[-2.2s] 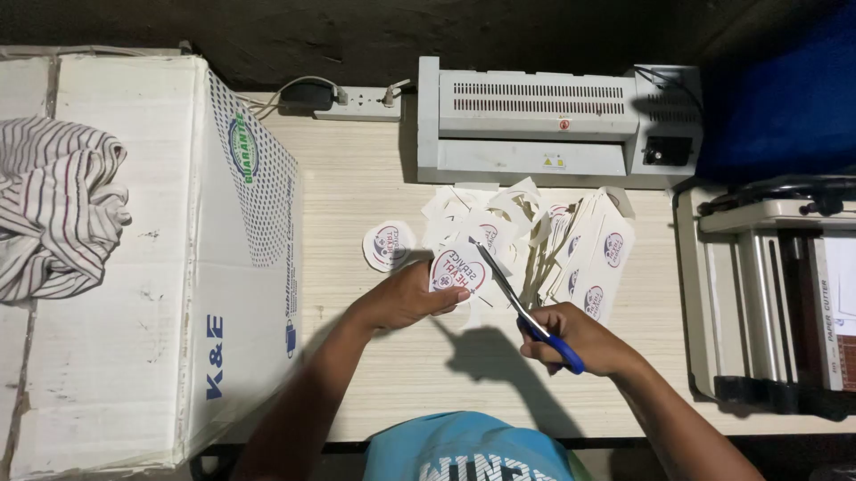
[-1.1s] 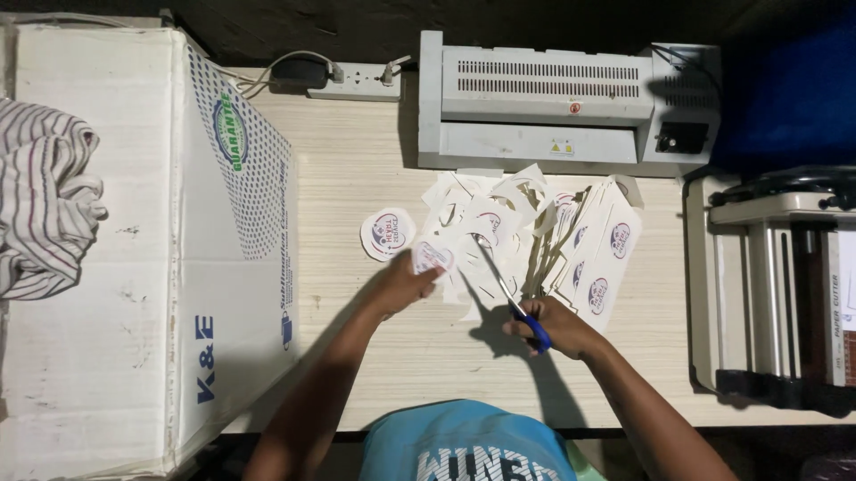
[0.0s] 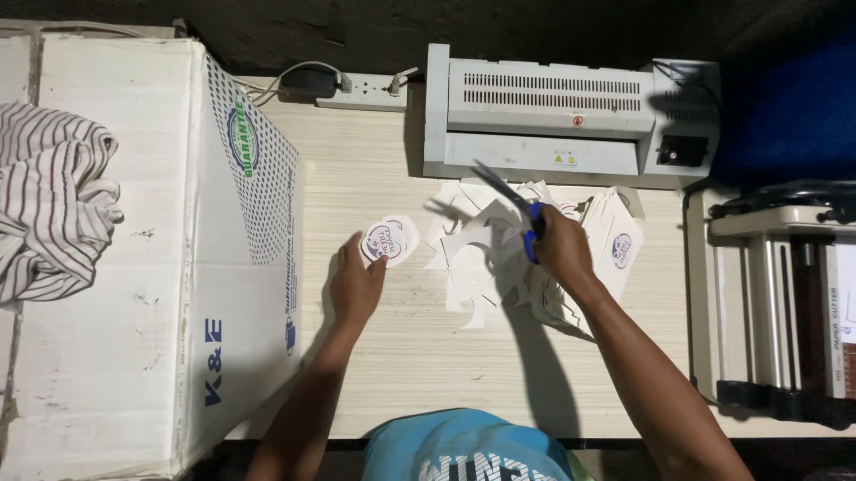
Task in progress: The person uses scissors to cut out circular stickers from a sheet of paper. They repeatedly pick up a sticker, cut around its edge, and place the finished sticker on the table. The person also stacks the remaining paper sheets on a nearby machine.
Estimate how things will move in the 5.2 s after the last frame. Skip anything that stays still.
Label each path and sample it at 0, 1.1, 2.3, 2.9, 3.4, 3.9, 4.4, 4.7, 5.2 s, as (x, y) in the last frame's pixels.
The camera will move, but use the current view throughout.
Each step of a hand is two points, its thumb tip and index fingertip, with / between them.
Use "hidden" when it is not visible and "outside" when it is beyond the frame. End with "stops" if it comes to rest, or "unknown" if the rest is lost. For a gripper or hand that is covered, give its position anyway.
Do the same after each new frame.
blue-handled scissors: (519, 206) (490, 338) (501, 318) (530, 321) (532, 320) (491, 331) (498, 321) (512, 324) (525, 323)
round heart-logo sticker: hidden (453, 259) (467, 272) (468, 273) (465, 264) (453, 264) (457, 269) (457, 270) (452, 259)
left hand: (385, 258)/(356, 233) (463, 283)/(465, 276) (475, 298)/(479, 283) (468, 301)/(471, 288) (454, 288)/(460, 277) (462, 279)/(462, 263) (470, 287)/(472, 271) (467, 289)/(467, 270) (457, 284)/(457, 272)
right hand: (527, 233)/(532, 225) (471, 371)/(476, 364) (483, 351)/(491, 353) (522, 354)/(534, 358) (530, 354)/(542, 355) (474, 361)/(481, 365) (484, 353)/(494, 359) (501, 354)/(515, 361) (519, 359)/(536, 360)

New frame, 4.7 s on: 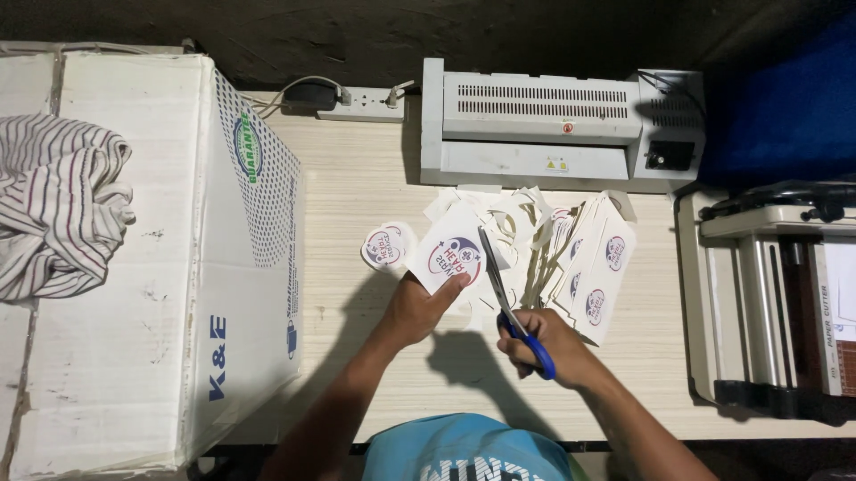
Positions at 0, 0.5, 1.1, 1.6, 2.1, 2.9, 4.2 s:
blue-handled scissors: (508, 313) (521, 313) (490, 313) (507, 312) (516, 313) (496, 305) (499, 314)
round heart-logo sticker: (455, 262) (450, 252) (451, 253) (456, 254) (454, 257) (459, 258) (454, 234)
left hand: (464, 277)/(464, 261) (455, 274)/(455, 264) (465, 268)/(467, 269) (467, 269)/(468, 272) (466, 275)/(466, 269) (465, 270)/(465, 243) (466, 264)/(450, 224)
right hand: (498, 342)/(512, 349) (516, 347)/(532, 348) (473, 346)/(482, 349) (498, 343)/(512, 350) (511, 347)/(524, 352) (479, 337)/(487, 342) (490, 346)/(492, 348)

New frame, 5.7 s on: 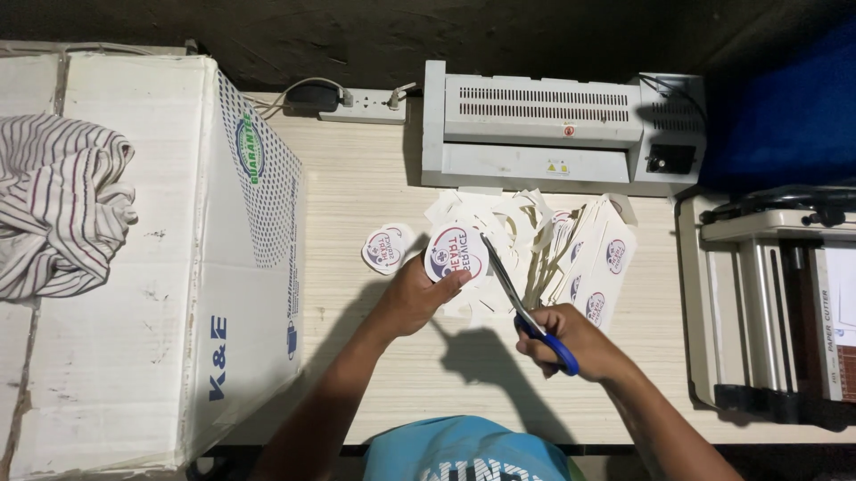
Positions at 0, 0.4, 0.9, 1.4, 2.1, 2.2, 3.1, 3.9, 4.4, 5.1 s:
blue-handled scissors: (522, 311) (517, 312) (520, 314) (501, 319) (512, 345) (513, 347) (512, 345) (512, 353) (555, 363) (587, 309)
round heart-logo sticker: (455, 255) (458, 261) (455, 263) (445, 271) (391, 244) (395, 244) (411, 245) stops
left hand: (468, 274)/(468, 273) (468, 279)/(464, 265) (464, 283)/(461, 262) (458, 291)/(456, 282) (408, 275)/(379, 226) (408, 269)/(392, 224) (400, 269)/(414, 223) (399, 265)/(413, 222) (450, 263)/(437, 228) (539, 291)/(537, 281)
right hand: (518, 344)/(531, 350) (511, 348)/(527, 350) (520, 342)/(525, 342) (500, 338)/(499, 343) (517, 369)/(527, 362) (519, 376)/(532, 367) (523, 371)/(532, 363) (521, 370)/(528, 360) (542, 384)/(549, 359) (558, 334)/(594, 303)

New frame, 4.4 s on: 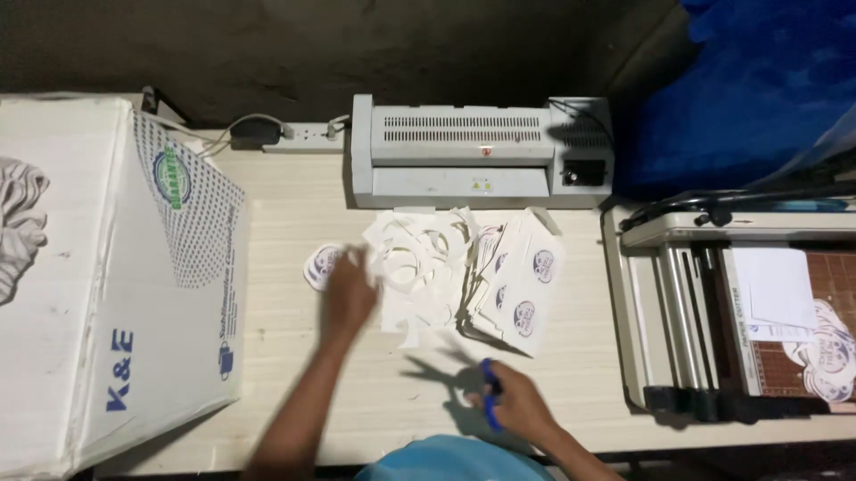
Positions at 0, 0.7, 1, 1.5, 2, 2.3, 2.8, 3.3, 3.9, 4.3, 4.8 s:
blue-handled scissors: (481, 377) (541, 317) (544, 307) (574, 301) (575, 305) (576, 307) (574, 308) (597, 300) (583, 325) (586, 318) (596, 276)
thick stack of printed sticker sheets: (522, 282) (524, 269) (524, 268) (529, 281) (528, 280) (528, 275) (524, 280) (538, 282) (527, 277) (504, 286) (495, 298)
left hand: (378, 282)/(363, 249) (471, 307)/(471, 297) (494, 319)/(501, 321) (468, 306)/(466, 294) (491, 325)/(487, 306) (521, 340)/(511, 314) (496, 331)/(484, 308) (482, 326)/(476, 308) (533, 277)/(523, 278) (492, 303)/(495, 287) (458, 307)/(475, 294)
right hand: (468, 398)/(477, 373) (484, 347)/(519, 314) (503, 336)/(522, 311) (533, 326)/(535, 321) (530, 326)/(534, 320) (516, 335)/(527, 317) (526, 329)/(533, 323) (549, 324)/(548, 313) (542, 349)/(542, 329) (520, 378)/(524, 328) (564, 327)/(582, 317)

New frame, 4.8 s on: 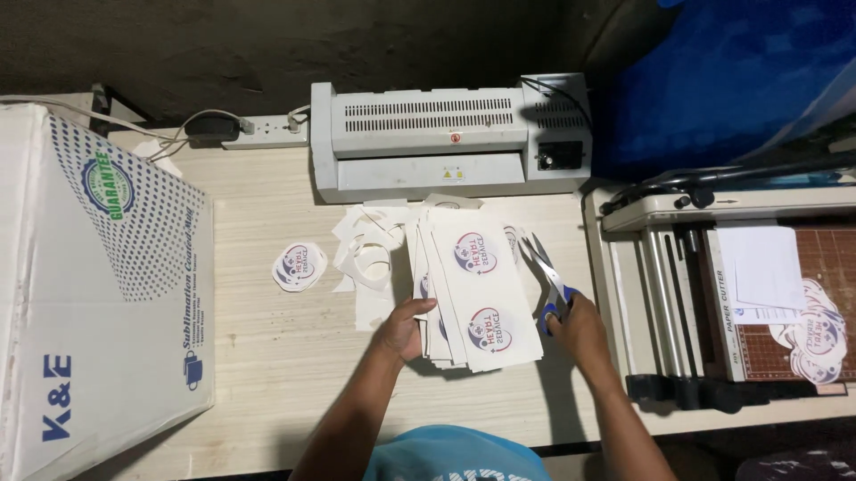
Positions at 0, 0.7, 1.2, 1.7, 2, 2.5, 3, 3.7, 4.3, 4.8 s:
blue-handled scissors: (552, 283) (544, 299) stops
thick stack of printed sticker sheets: (475, 290) (478, 292) (475, 315) (473, 332) (466, 332) (430, 321) (485, 318) (472, 299) (463, 175) (453, 111)
printed sticker sheet with folded end: (455, 203) (469, 205) (492, 229) (490, 205) (486, 203) (556, 236) hidden hidden hidden hidden
left hand: (433, 302)/(453, 287) (443, 289)/(461, 284) (468, 311)/(463, 291) (460, 327)/(464, 298) (449, 332)/(451, 304) (406, 315)/(425, 297) (455, 313)/(473, 299) (446, 294)/(438, 263) (420, 175)/(417, 163) (416, 141)/(415, 152)
right hand: (547, 318)/(566, 306) (519, 278)/(508, 267) (512, 257)/(526, 228) (504, 193)/(506, 208) (507, 184)/(501, 183) (573, 178)/(564, 180) (491, 256)/(492, 234) (504, 259)/(493, 242) (517, 205)/(520, 188) (506, 113)/(521, 84)

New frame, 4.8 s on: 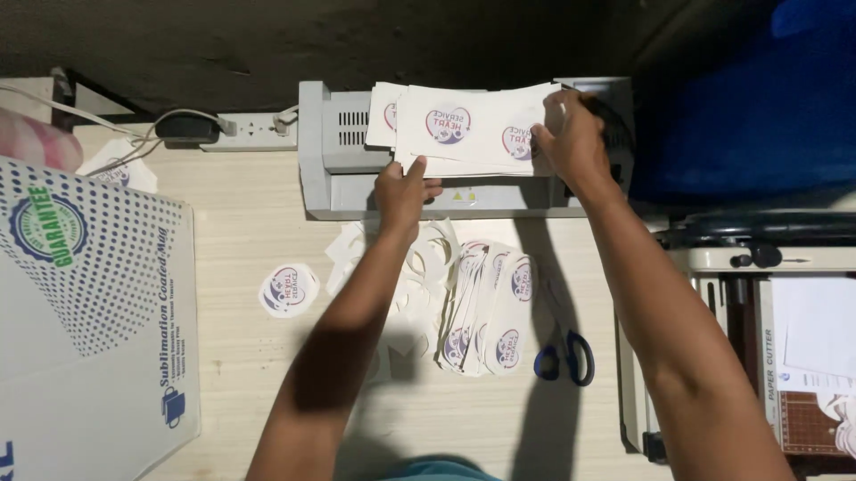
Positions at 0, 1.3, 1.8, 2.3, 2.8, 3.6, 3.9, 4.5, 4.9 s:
thick stack of printed sticker sheets: (471, 131) (476, 160) stops
bundle of rounded sticker strips: (510, 313) (516, 314) (513, 321) (513, 312) (532, 324) (556, 313) (552, 312) (564, 314) (535, 324)
thin stack of rectangular sticker sheets: (484, 310) (484, 310) (493, 313) (492, 313) (503, 317) (528, 312) (527, 310) (532, 315) (511, 312)
left hand: (425, 158)/(424, 167) (475, 350)/(472, 324) (474, 355)/(479, 327) (477, 354)/(479, 326) (476, 350)/(485, 330) (500, 359)/(500, 332) (527, 381)/(520, 335) (491, 365)/(486, 341) (540, 349)/(509, 313)
right hand: (535, 129)/(555, 95) (493, 352)/(517, 319) (479, 377)/(516, 321) (498, 364)/(516, 318) (490, 397)/(515, 336) (543, 357)/(529, 343) (538, 361)/(523, 353) (555, 360)/(543, 349) (532, 400)/(532, 369)

